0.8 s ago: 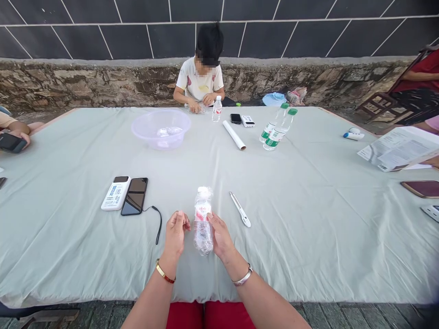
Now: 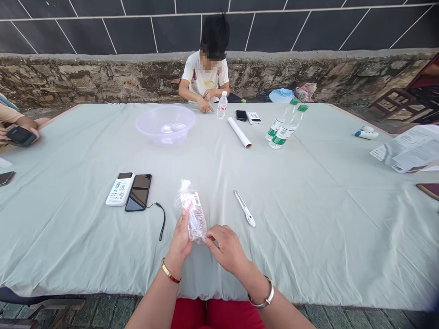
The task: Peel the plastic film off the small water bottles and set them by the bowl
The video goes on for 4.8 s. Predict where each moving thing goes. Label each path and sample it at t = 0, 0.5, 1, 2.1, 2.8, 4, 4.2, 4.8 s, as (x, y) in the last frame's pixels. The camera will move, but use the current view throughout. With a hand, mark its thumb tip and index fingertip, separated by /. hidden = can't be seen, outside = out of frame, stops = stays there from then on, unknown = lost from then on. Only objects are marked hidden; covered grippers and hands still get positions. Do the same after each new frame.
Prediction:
small red-labeled water bottle: (193, 212) (190, 212) (194, 212) (194, 208) (189, 213) (195, 216) (196, 215) (188, 219)
left hand: (184, 208)/(195, 208) (180, 208)/(192, 205) (184, 208)/(198, 209) (188, 212)/(181, 202) (181, 213)/(188, 209) (191, 215)/(192, 212) (194, 215)/(190, 209) (178, 216)/(194, 217)
right hand: (205, 237)/(208, 243) (212, 235)/(215, 244) (204, 238)/(207, 252) (207, 228)/(208, 235) (221, 213)/(224, 221) (215, 204)/(217, 213) (216, 205)/(216, 203) (225, 194)/(226, 202)

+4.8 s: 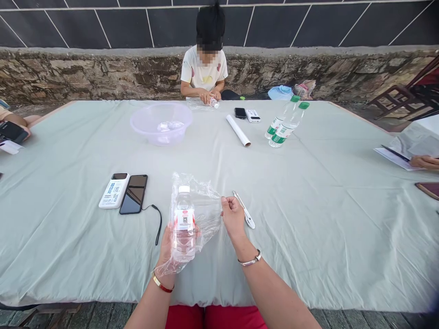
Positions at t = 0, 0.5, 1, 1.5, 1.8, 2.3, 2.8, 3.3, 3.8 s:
small red-labeled water bottle: (184, 223) (180, 221) (194, 219) (199, 215) (202, 214) (204, 211) (219, 200) (232, 179) (232, 177)
clear plastic film: (195, 218) (197, 219) (189, 225) (186, 208) (185, 202) (185, 199) (185, 202) (180, 198) (178, 211)
left hand: (174, 219)/(191, 220) (166, 214)/(184, 211) (177, 212)/(194, 207) (186, 209)/(197, 206) (186, 208)/(193, 209) (191, 211)/(190, 212) (184, 202)/(181, 208) (179, 212)/(177, 214) (181, 232)/(184, 235)
right hand: (223, 195)/(224, 203) (227, 201)/(227, 201) (194, 228)/(195, 209) (194, 222)/(204, 204) (196, 221)/(208, 202) (198, 221)/(209, 201) (217, 207)/(219, 192) (224, 184)/(237, 176) (206, 219)/(206, 187)

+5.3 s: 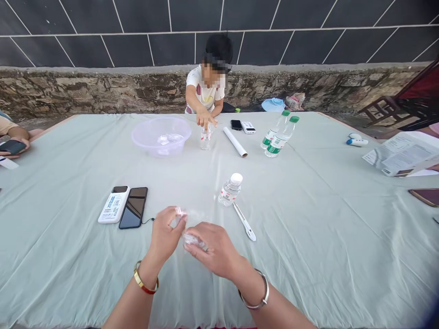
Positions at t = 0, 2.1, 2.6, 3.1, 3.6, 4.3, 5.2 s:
small red-labeled water bottle: (206, 136) (211, 139) (196, 201) (196, 212) (195, 223) (194, 224) (196, 230)
clear plastic film: (206, 134) (212, 136) (198, 195) (198, 209) (197, 224) (197, 229) (207, 228)
white utility knife: (244, 222) (244, 222) (244, 222) (231, 215) (224, 238) (233, 215) (234, 219)
left hand: (186, 217)/(184, 218) (184, 163)/(184, 161) (199, 204)/(198, 202) unknown
right hand: (187, 242)/(185, 234) (203, 149)/(211, 145) (193, 221)/(198, 211) (234, 215)/(234, 216) (228, 237)/(218, 235) (232, 216)/(231, 213) (219, 214)/(220, 223)

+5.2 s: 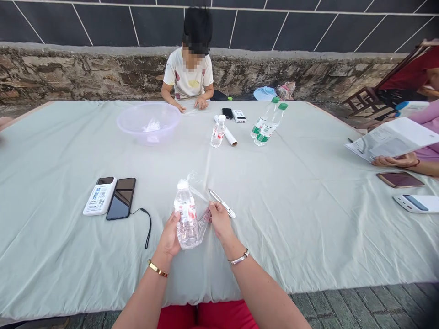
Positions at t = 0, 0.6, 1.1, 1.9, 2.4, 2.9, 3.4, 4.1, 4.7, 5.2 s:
small red-labeled water bottle: (186, 216) (182, 217) (174, 218) (144, 221) (143, 219) (171, 212) (189, 213) (208, 205) (221, 162) (223, 163)
clear plastic film: (196, 214) (196, 213) (194, 215) (175, 216) (170, 214) (170, 225) (171, 213) (164, 219) (174, 224) (176, 223)
left hand: (179, 211)/(185, 207) (177, 211)/(182, 207) (162, 206)/(178, 206) (137, 207)/(158, 197) (135, 205)/(157, 197) (154, 203)/(176, 201) (168, 205)/(173, 201) (149, 203)/(147, 209) (171, 210)/(162, 197) (180, 216)/(176, 191)
right hand: (209, 200)/(209, 209) (217, 195)/(215, 204) (225, 193)/(223, 203) (205, 201)/(207, 211) (196, 207)/(199, 216) (174, 228)/(175, 211) (192, 226)/(182, 215) (207, 212)/(201, 205) (212, 168)/(220, 163) (208, 184)/(211, 171)

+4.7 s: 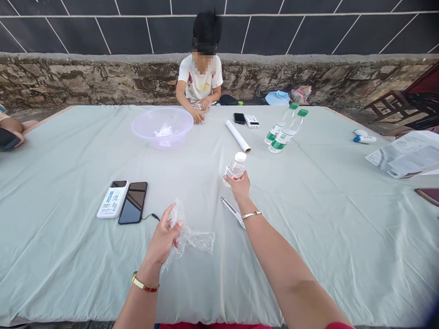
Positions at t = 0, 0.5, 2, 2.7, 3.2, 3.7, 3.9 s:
clear plastic film: (186, 235) (188, 235) (184, 231) (191, 228) (186, 220) (169, 209) (175, 209)
left hand: (183, 221)/(173, 205) (194, 228)/(189, 200) (177, 207)/(177, 205) (185, 218)/(184, 221) (192, 227)/(184, 212) (176, 208)/(164, 198) (180, 205)/(172, 198)
right hand: (225, 176)/(233, 171) (223, 194)/(225, 180) (202, 268)/(199, 270) (195, 240)/(193, 224) (192, 226)/(195, 222) (191, 220)/(190, 209) (198, 213)/(196, 207)

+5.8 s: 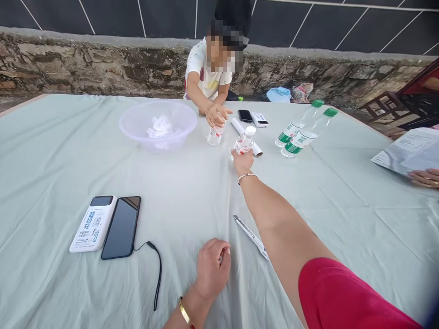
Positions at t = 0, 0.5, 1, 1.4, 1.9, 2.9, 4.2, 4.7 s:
small red-labeled water bottle: (216, 131) (217, 128) (217, 145) (212, 255) (201, 258) (215, 269) (232, 255) (244, 242)
small red-labeled water bottle: (243, 144) (226, 106) stops
clear plastic film: (215, 133) (217, 129) (213, 150) (210, 251) (198, 245) (214, 246) (208, 235) (213, 224)
left hand: (225, 249)/(232, 251) (225, 251)/(233, 255) (216, 239)/(220, 240) (193, 243)/(212, 238) (191, 254)/(190, 242) (189, 261)/(206, 246) (187, 245)/(193, 254) (187, 227)/(188, 241)
right hand: (237, 147)/(243, 147) (213, 144)/(227, 143) (207, 154)/(210, 158) (219, 246)/(204, 262) (206, 260)/(211, 252) (211, 285)/(198, 286) (215, 267)/(235, 227) (224, 257)/(245, 218)

